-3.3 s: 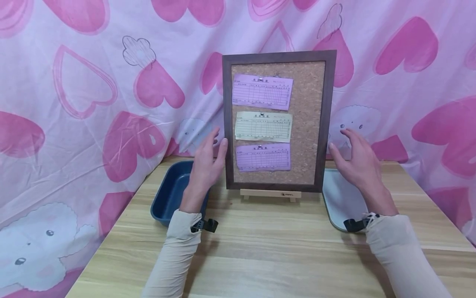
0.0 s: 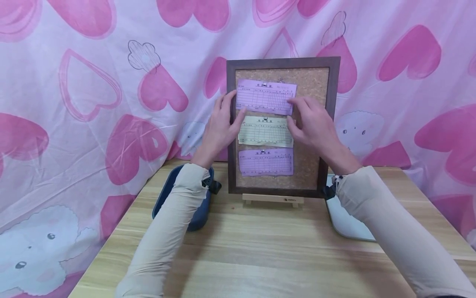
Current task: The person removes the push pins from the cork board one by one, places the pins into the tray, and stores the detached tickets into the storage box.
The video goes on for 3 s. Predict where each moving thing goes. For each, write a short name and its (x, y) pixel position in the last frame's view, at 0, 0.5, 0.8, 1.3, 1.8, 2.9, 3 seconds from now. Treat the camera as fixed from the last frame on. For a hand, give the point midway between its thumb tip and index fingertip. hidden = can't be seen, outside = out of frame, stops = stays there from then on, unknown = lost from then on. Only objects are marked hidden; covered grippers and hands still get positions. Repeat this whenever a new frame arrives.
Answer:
right hand: (290, 108) (288, 101) (286, 99) (281, 97) (276, 92) (266, 86) (267, 85)

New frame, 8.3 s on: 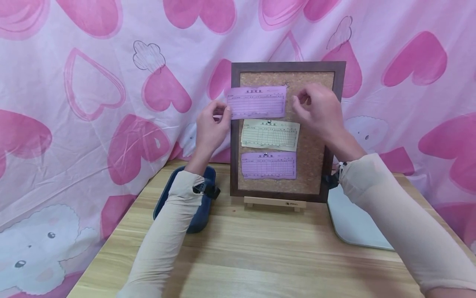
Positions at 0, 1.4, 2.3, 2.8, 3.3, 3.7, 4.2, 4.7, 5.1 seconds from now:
purple paper ticket: (257, 103) (234, 115) (224, 139) (216, 152) (205, 164) (200, 172) (196, 186) (195, 192) (195, 195)
small metal push pin: (293, 97) (338, 125) (354, 153) (356, 160) (357, 163) (356, 169) (353, 178) (350, 184) (347, 189)
left hand: (230, 107) (208, 124) (195, 138) (190, 139) (186, 140) (187, 147) (191, 164) (192, 168) (193, 173)
right hand: (299, 97) (342, 127) (358, 156) (361, 163) (362, 166) (361, 170) (357, 179) (354, 186) (351, 191)

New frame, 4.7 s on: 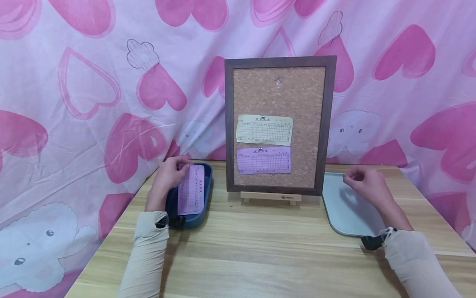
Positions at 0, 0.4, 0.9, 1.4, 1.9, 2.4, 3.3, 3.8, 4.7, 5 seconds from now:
small metal push pin: (344, 177) (342, 183) (340, 189) (339, 192) (339, 192) (340, 192) (339, 190) (339, 190) (339, 190) hidden
left hand: (188, 165) (189, 170) (190, 173) (190, 176) (192, 175) (194, 170) (205, 159) (214, 153) (224, 140) (228, 135)
right hand: (348, 179) (345, 185) (344, 190) (343, 194) (344, 194) (345, 194) (344, 175) (339, 164) (314, 148) (304, 144)

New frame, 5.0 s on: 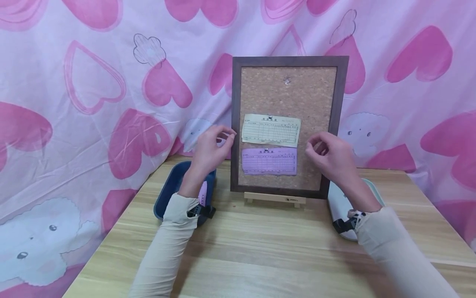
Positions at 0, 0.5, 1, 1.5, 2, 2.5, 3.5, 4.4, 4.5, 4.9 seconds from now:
small metal push pin: (270, 117) (270, 117) (270, 117) (270, 117) (270, 117) (270, 117) (270, 119) (271, 120) (273, 122) (279, 124)
left hand: (234, 135) (238, 127) (242, 121) (245, 120) (245, 122) (245, 123) (246, 127) (245, 127) (244, 127) (240, 128)
right hand: (312, 146) (296, 138) (286, 131) (277, 120) (272, 117) (272, 116) (272, 119) (274, 123) (276, 123) (282, 125)

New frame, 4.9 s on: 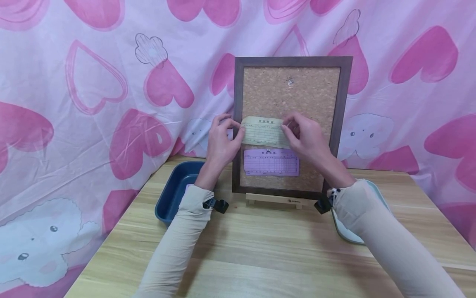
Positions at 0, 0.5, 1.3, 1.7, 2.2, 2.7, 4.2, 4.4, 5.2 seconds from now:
pale green paper ticket: (268, 132) (263, 134) (254, 137) (247, 138) (239, 140) (233, 144) (199, 172) (195, 177) (194, 183)
small metal push pin: (282, 125) (290, 128) (314, 138) (325, 145) (339, 153) (348, 163) (350, 177) (349, 179) (350, 185)
left hand: (242, 129) (236, 131) (228, 136) (221, 139) (215, 141) (208, 144) (188, 148) (187, 153) (194, 164)
right hand: (284, 126) (294, 129) (317, 139) (329, 147) (342, 155) (352, 164) (356, 180) (355, 181) (355, 185)

